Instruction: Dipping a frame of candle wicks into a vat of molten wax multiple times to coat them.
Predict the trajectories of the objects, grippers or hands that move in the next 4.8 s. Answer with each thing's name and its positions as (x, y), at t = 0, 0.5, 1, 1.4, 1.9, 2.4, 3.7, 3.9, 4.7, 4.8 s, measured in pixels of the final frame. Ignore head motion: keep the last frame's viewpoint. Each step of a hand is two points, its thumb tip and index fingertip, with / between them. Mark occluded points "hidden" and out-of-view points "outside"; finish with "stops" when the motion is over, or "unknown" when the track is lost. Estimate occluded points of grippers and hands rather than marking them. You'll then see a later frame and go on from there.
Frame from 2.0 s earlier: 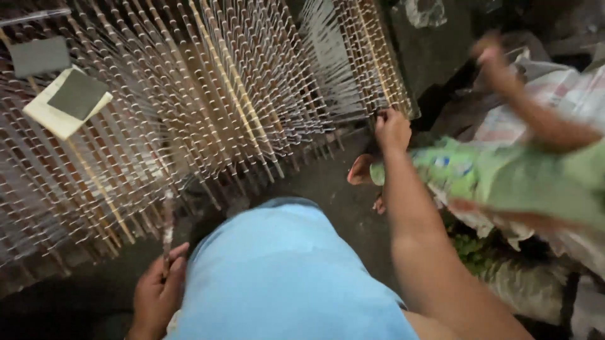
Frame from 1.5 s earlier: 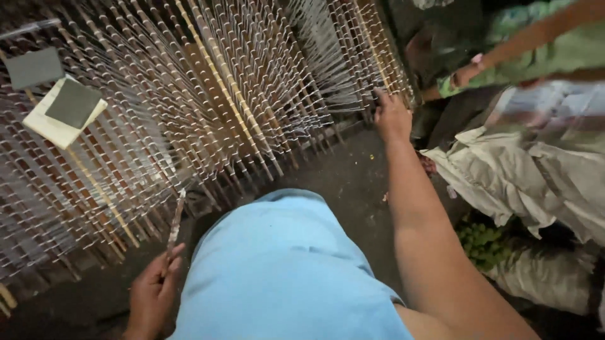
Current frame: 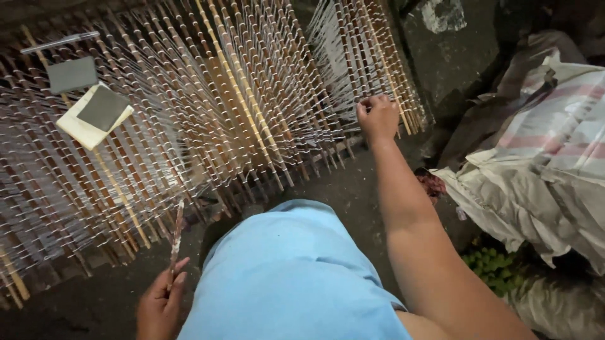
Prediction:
three wooden rods with hanging white wicks: (355, 55) (352, 56) (358, 51) (408, 106) outside outside outside outside outside outside
thin wax-coated wooden stick: (177, 241) (175, 243) (155, 221) (106, 151) outside outside outside outside outside outside
left hand: (182, 274)/(188, 260) (180, 276)/(184, 262) (145, 259)/(155, 242) (102, 195)/(130, 187) outside outside outside outside outside outside
right hand: (358, 102)/(362, 106) (352, 107)/(358, 107) (378, 112)/(382, 111) (476, 194)/(490, 193) outside outside outside outside outside outside

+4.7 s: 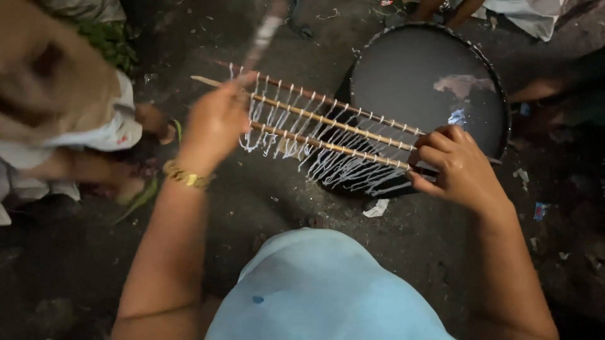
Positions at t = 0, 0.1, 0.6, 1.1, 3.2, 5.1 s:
three wooden rods with hanging white wicks: (326, 130) (326, 130) (364, 141) (400, 144) (483, 48) (444, 74)
thin wax-coated wooden stick: (260, 42) (238, 47) (328, 67) (363, 69) hidden (363, 293)
left hand: (243, 112)/(257, 77) (225, 97)/(239, 80) (270, 109)/(292, 80) (305, 107)/(330, 76) (338, 288)/(344, 308) (376, 307)/(367, 301)
right hand: (409, 172)/(415, 165) (416, 175)/(420, 167) (448, 203)/(452, 192) (476, 221)/(483, 213) (564, 46)/(569, 37) (509, 86)/(507, 80)

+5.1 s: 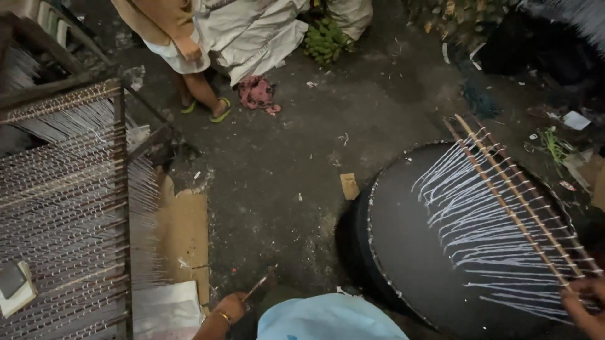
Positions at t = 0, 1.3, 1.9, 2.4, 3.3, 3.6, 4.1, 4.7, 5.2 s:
three wooden rods with hanging white wicks: (501, 217) (465, 217) (460, 216) (467, 216) (463, 211) (462, 212) (463, 219) stops
thin wax-coated wooden stick: (255, 287) (255, 300) (261, 292) (255, 297) (259, 297) (259, 297) (257, 298) (259, 294) (269, 273)
left hand: (248, 304)/(250, 297) (240, 314)/(244, 316) (246, 300)/(249, 300) (241, 306)/(241, 303) (244, 311)/(247, 305) (244, 308)/(249, 304) (242, 307)/(246, 305) (244, 303)/(243, 303) (246, 290)/(246, 298)
right hand: (561, 292)/(565, 285) (498, 290)/(502, 287) (491, 294)/(496, 292) (496, 290)/(499, 288) (484, 291)/(488, 288) (481, 291)/(483, 287) (477, 292)/(480, 289) (473, 291)/(476, 288) (467, 288)/(471, 286)

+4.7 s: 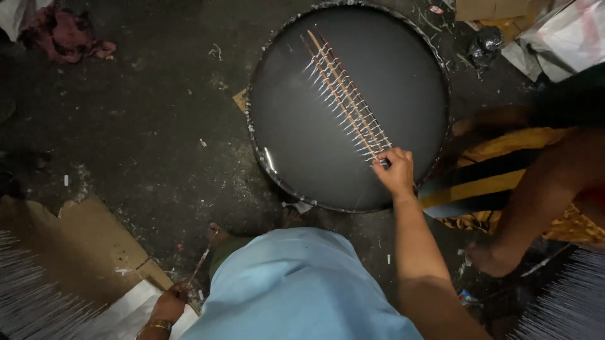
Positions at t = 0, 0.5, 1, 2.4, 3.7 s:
three wooden rods with hanging white wicks: (345, 96) (346, 100) (374, 90) (416, 74) (427, 78)
thin wax-coated wooden stick: (199, 266) (195, 246) (259, 149) (383, 146) (413, 169)
left hand: (186, 285)/(189, 282) (179, 275)/(184, 280) (221, 184)/(230, 173) (326, 165)/(340, 151) (318, 188)/(345, 173)
right hand: (376, 162)/(377, 158) (371, 161)/(374, 158) (434, 152)/(443, 148) (550, 155)/(563, 139) (551, 154)/(563, 142)

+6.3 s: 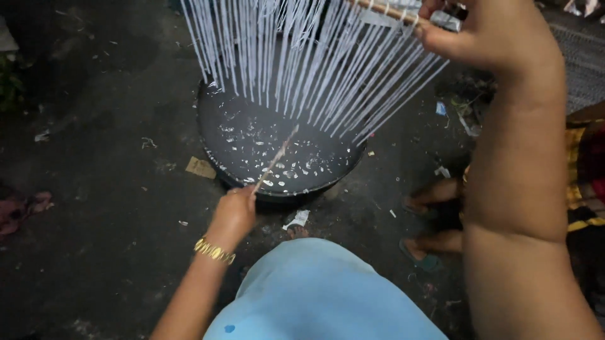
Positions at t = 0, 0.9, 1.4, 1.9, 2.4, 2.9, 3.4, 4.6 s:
three wooden rods with hanging white wicks: hidden (319, 56) (325, 54) (327, 50) (319, 58) (319, 53) (313, 64) (325, 44)
thin wax-coated wooden stick: (274, 162) (289, 127) (277, 168) (311, 97) (289, 154) (226, 168) (283, 134) (190, 138)
left hand: (252, 196)/(256, 190) (267, 163)/(267, 150) (251, 197)/(256, 203) (275, 154)/(278, 132) (273, 176)/(274, 169) (211, 207)/(215, 206) (255, 189)/(256, 171) (178, 210)/(175, 192)

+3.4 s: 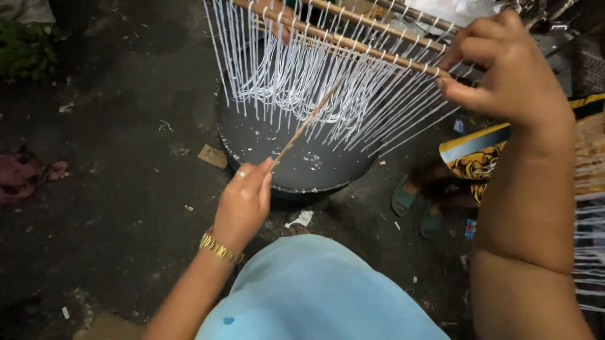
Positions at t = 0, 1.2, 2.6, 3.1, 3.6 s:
three wooden rods with hanging white wicks: (340, 61) (355, 43) (285, 38) (251, 18) (31, 129)
thin wax-coated wooden stick: (302, 127) (212, 119) (233, 156) (164, 92) outside
left hand: (268, 178)/(271, 161) (192, 189)/(191, 171) (221, 189)/(221, 197) (138, 184)/(131, 159) (3, 333)/outside
right hand: (445, 81)/(448, 69) (460, 59)/(473, 49) (392, 26)/(387, 2) (365, 15)/(366, 8) (141, 44)/(133, 34)

